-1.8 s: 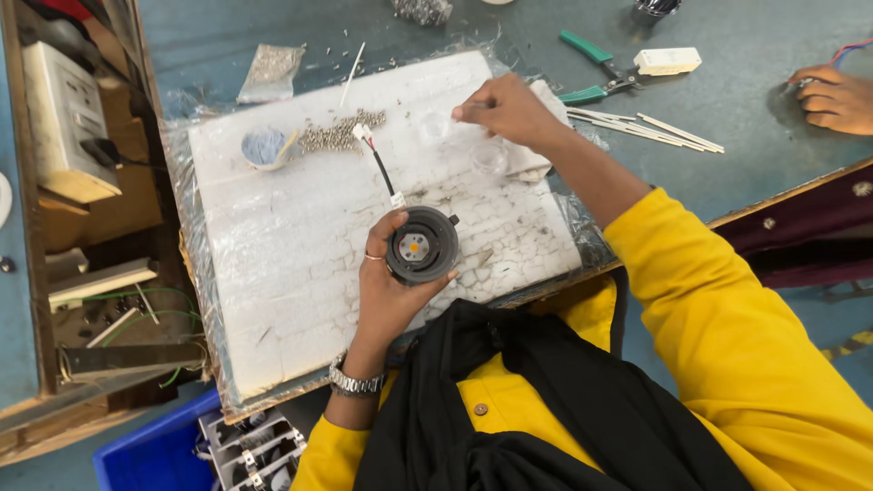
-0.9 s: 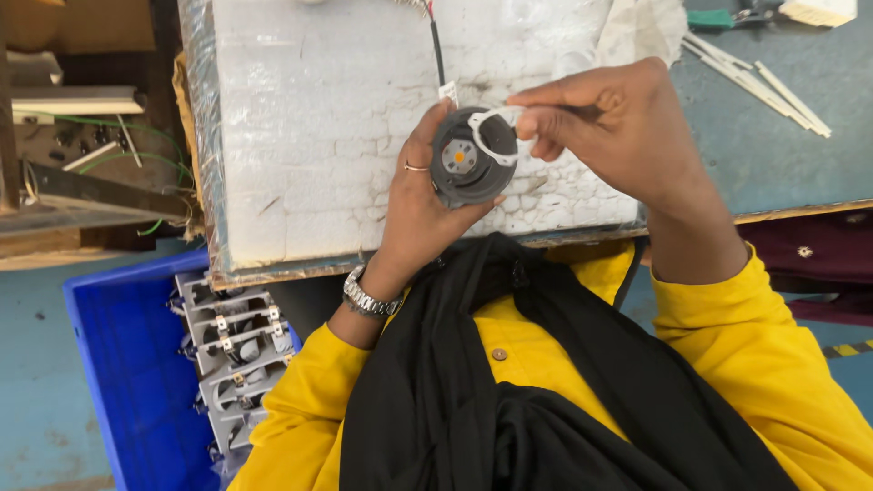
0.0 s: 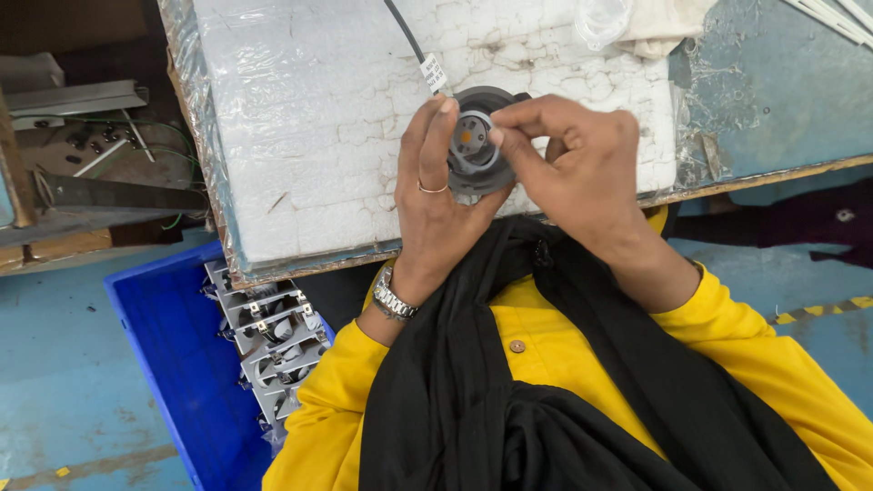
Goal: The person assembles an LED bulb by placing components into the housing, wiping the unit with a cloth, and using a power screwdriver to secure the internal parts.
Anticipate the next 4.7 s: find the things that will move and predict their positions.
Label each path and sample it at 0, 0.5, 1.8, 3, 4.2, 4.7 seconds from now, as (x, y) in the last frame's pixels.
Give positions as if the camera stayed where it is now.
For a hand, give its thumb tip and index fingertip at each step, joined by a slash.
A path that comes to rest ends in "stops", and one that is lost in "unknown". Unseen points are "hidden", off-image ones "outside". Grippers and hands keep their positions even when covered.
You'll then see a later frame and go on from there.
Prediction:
left hand: (512, 174)/(447, 108) (507, 175)/(452, 107) (476, 221)/(460, 157) (472, 222)/(465, 145) (464, 209)/(448, 147) (474, 217)/(450, 138)
right hand: (498, 131)/(501, 115) (481, 143)/(482, 125) (511, 148)/(504, 137) (508, 150)/(491, 131) (510, 159)/(497, 139) (511, 156)/(484, 128)

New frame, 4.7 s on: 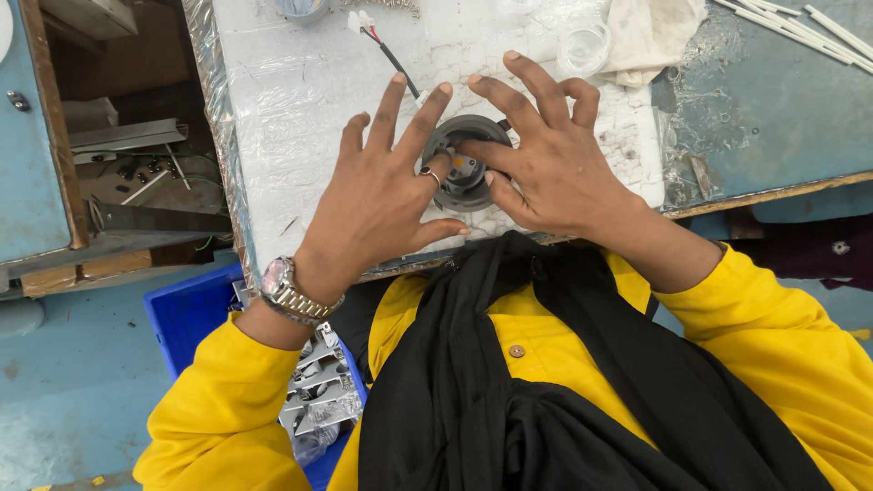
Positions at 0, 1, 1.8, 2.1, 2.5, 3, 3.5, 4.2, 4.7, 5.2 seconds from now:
dark gray round LED housing with cable: (467, 162) (453, 172) (441, 169) (441, 171) (441, 172) (453, 173) stops
thin white plastic ring: (461, 166) (444, 169) (435, 168) (434, 169) (434, 171) (435, 159) hidden hidden hidden hidden
clear plastic lens: hidden (500, 2) (493, 84) (490, 118) (544, 114) (542, 128) stops
off-white wiping cloth: (652, 35) (652, 35) (652, 35) (652, 35) (652, 35) (652, 35) (667, 46) (689, 138) (671, 114) (607, 142)
left hand: (462, 233)/(437, 162) (477, 240)/(406, 150) (460, 214)/(407, 132) (461, 214)/(404, 135) (468, 228)/(405, 138) (472, 231)/(383, 127) (574, 165)/(535, 58) (567, 95)/(569, 48) (568, 78)/(578, 84) (514, 55)/(551, 33)
right hand: (494, 176)/(468, 152) (568, 20)/outside unknown

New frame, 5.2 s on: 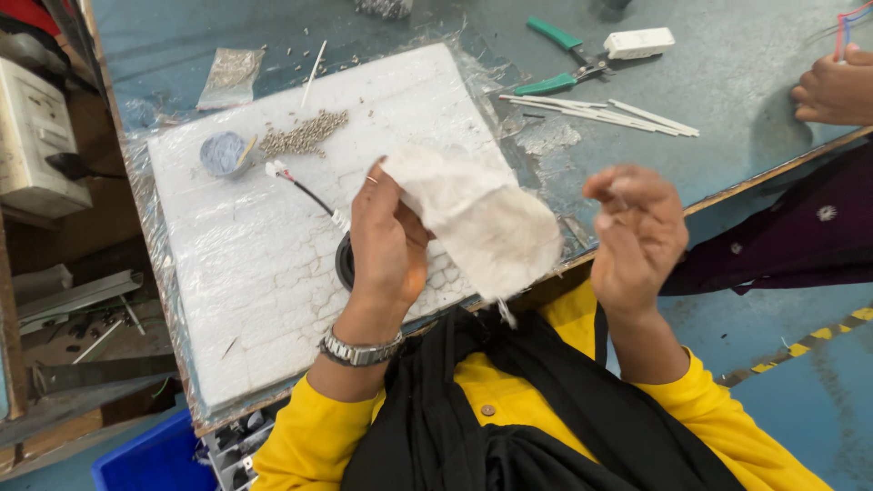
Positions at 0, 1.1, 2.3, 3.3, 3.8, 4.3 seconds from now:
off-white wiping cloth: (477, 218) (520, 300) (469, 191) (466, 262) (473, 49) outside
left hand: (391, 170)/(415, 151) (512, 259)/(481, 150) (403, 236)/(400, 160) (449, 216)/(445, 184) (356, 303)/(300, 270) (402, 312)/(338, 277)
right hand: (586, 220)/(600, 188) (530, 190)/(514, 153) (580, 86)/(580, 66) (498, 217)/(493, 212) unknown

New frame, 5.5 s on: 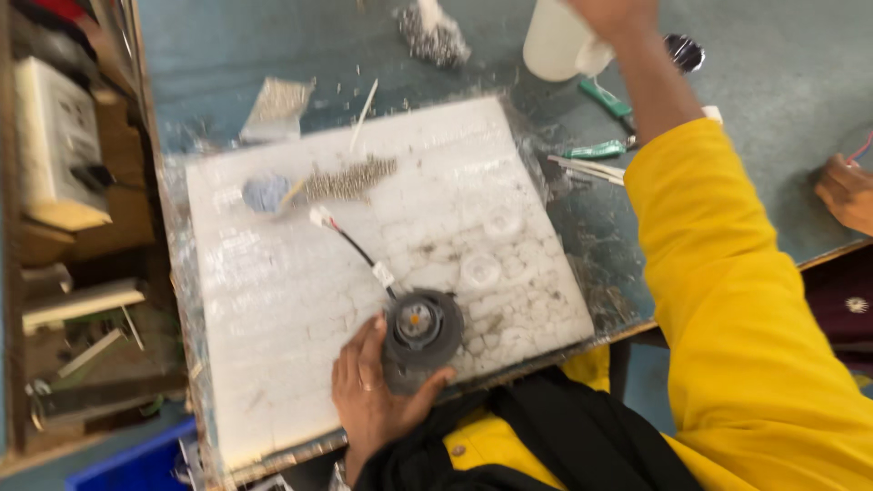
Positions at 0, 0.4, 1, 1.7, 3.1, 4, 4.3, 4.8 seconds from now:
dark gray round LED housing with cable: (424, 327) (417, 317) (407, 326) (409, 323) (401, 330) (410, 321) stops
off-white wiping cloth: hidden hidden (428, 303) (425, 295) (406, 320) (499, 244) (529, 219) (529, 219)
left hand: (448, 366)/(380, 317) (452, 346)/(388, 273) (453, 342)/(395, 271) (449, 337)/(397, 273) stops

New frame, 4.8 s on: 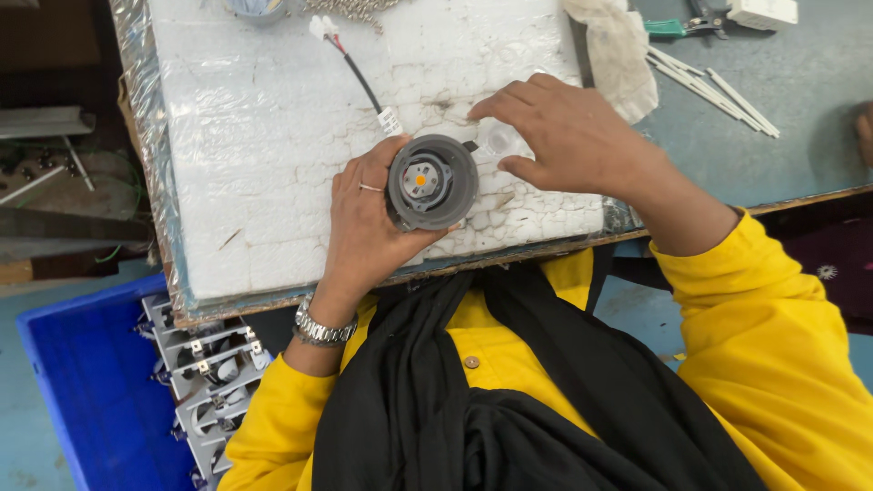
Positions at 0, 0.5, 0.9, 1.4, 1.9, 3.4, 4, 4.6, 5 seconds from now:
clear plastic lens: (501, 139) (497, 138) (528, 116) (552, 124) (563, 130) (421, 198) (419, 202) (425, 190) (425, 189)
left hand: (454, 225)/(405, 138) (455, 229)/(405, 144) (453, 226)/(403, 141) (476, 237)/(435, 198) (468, 233)/(433, 200) (433, 230)/(386, 152) (438, 229)/(389, 149) (442, 224)/(392, 148) (443, 223)/(395, 147)
right hand: (505, 166)/(480, 115) (503, 163)/(471, 118) (522, 140)/(508, 79) (551, 153)/(551, 85) (562, 160)/(562, 93) (430, 224)/(399, 165) (446, 208)/(399, 197) (454, 203)/(392, 219) (462, 188)/(373, 242)

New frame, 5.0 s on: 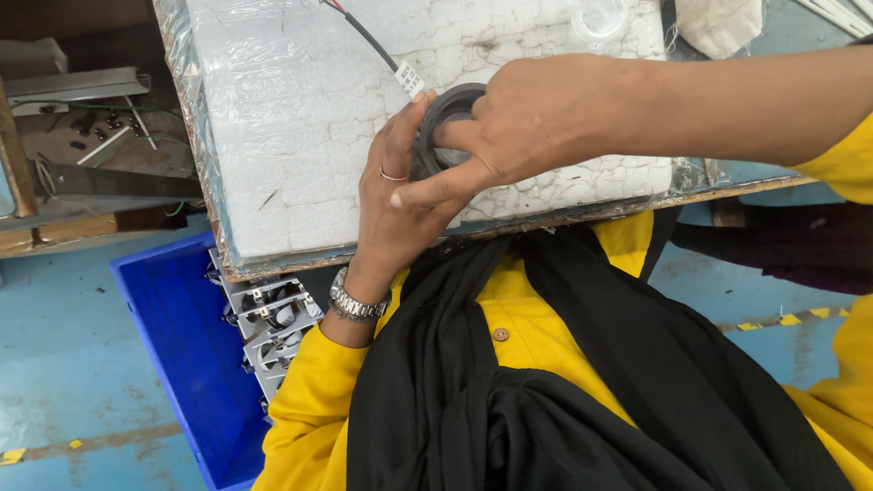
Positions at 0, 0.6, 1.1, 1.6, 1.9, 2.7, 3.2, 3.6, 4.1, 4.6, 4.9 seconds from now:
dark gray round LED housing with cable: (461, 135) (461, 137) (475, 147) (475, 146) (469, 146) (472, 162) stops
left hand: (476, 184)/(420, 101) (477, 184)/(417, 102) (480, 218)/(459, 153) (467, 205)/(458, 146) (457, 202)/(456, 148) (583, 339)/(575, 272) (575, 300)/(583, 261) outside outside outside outside
right hand: (497, 146)/(398, 206) (491, 149)/(393, 216) (518, 119)/(470, 99) (488, 166)/(470, 124) (485, 169)/(463, 124) (565, 116)/(555, 92) unknown

